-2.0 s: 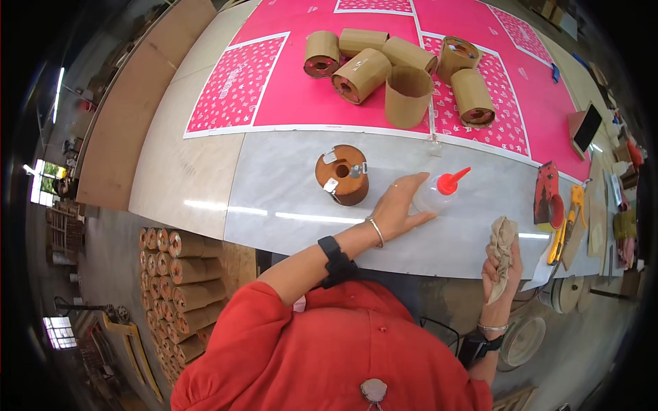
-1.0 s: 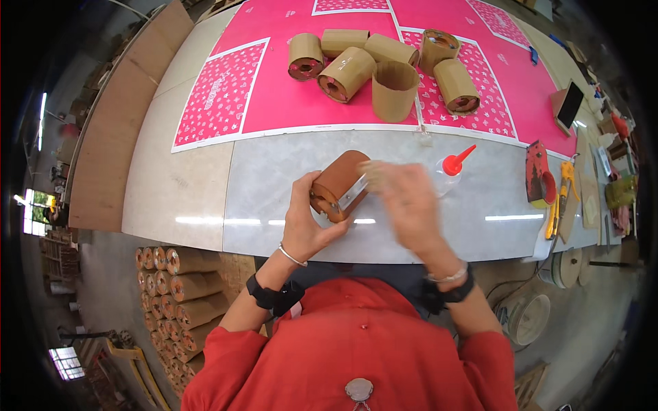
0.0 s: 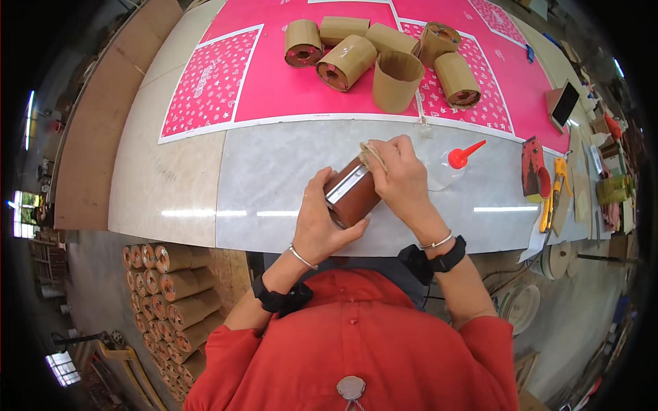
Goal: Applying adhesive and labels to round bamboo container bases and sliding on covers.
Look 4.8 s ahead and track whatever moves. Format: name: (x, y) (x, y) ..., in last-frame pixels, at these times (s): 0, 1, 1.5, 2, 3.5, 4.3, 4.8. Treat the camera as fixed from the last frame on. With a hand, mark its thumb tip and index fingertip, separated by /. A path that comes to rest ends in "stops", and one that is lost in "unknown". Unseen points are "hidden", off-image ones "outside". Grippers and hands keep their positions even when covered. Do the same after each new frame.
brown bamboo container with metal strips: (353, 192) (351, 192) (353, 195) (350, 200) (360, 215) (346, 190) (349, 196)
beige wiping rag: (371, 156) (390, 164) (386, 174) hidden (379, 188) (337, 216) (322, 200)
left hand: (361, 220)/(328, 170) (359, 214)/(320, 176) (362, 226)/(337, 176) (359, 235)/(336, 182) (348, 239)/(338, 190) (355, 222)/(327, 174) (356, 223)/(326, 175)
right hand: (361, 171)/(359, 158) (375, 175)/(375, 163) (379, 181)/(382, 171) (350, 200)/(348, 185) (376, 186)/(387, 185) (345, 213)/(342, 202) (320, 200)/(323, 192)

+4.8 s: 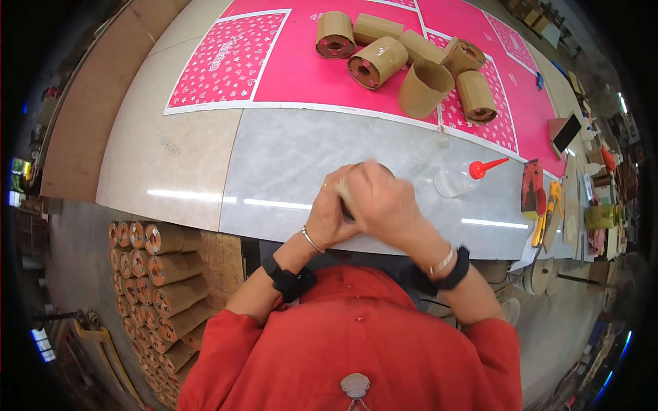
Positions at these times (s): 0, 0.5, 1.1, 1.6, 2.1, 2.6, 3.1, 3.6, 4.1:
brown bamboo container with metal strips: (362, 192) (354, 195) (362, 185) (447, 209) (435, 235) (419, 218) (419, 226) (409, 221) (407, 223)
beige wiping rag: (347, 192) (343, 177) (479, 200) (485, 210) stops
brown cardboard sleeve: (425, 89) (425, 89) (425, 89) (425, 89) (416, 100) (339, 201) (340, 213) (334, 225) (335, 232)
left hand: (372, 219)/(349, 168) (368, 218)/(352, 171) (375, 214)/(350, 156) (411, 198)/(427, 135) (394, 111)/(394, 96) (311, 191)/(320, 177) (314, 220)/(323, 202) (323, 249)/(328, 214) (326, 252)/(332, 219)
right hand: (348, 191)/(353, 183) (347, 179)/(356, 176) (473, 206)/(493, 190) (480, 219)/(453, 190) (454, 239)/(451, 205) (434, 225)/(437, 185) (423, 235)/(435, 192) (418, 220)/(421, 189) (416, 219)/(418, 193)

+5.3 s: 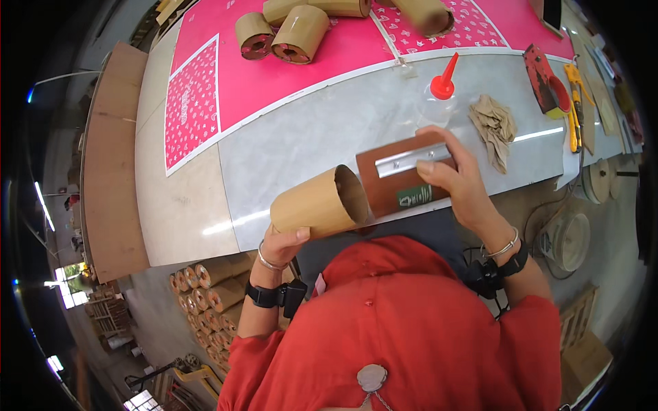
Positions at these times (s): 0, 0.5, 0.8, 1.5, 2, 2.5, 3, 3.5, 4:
brown bamboo container with metal strips: (406, 175) (389, 186) (389, 190) (383, 180) (384, 183) (385, 184) (390, 190) (381, 196) (384, 215)
brown cardboard sleeve: (318, 204) (314, 206) (318, 210) (321, 203) (320, 204) (318, 203) (323, 206) (316, 203) (316, 219)
left hand: (304, 233)/(314, 196) (299, 227)/(309, 192) (307, 229)/(314, 195) (309, 231)/(325, 198) (307, 232)/(327, 198) (307, 238)/(327, 200) (309, 229)/(326, 200) (323, 234)/(324, 211) (295, 220)/(308, 205)
right hand: (419, 163)/(417, 137) (402, 171)/(397, 152) (390, 178)/(391, 155) (382, 162)/(388, 151) (383, 160)/(394, 153) (384, 167)/(395, 150) (391, 173)/(398, 158) (389, 225)/(394, 167) (400, 244)/(397, 206)

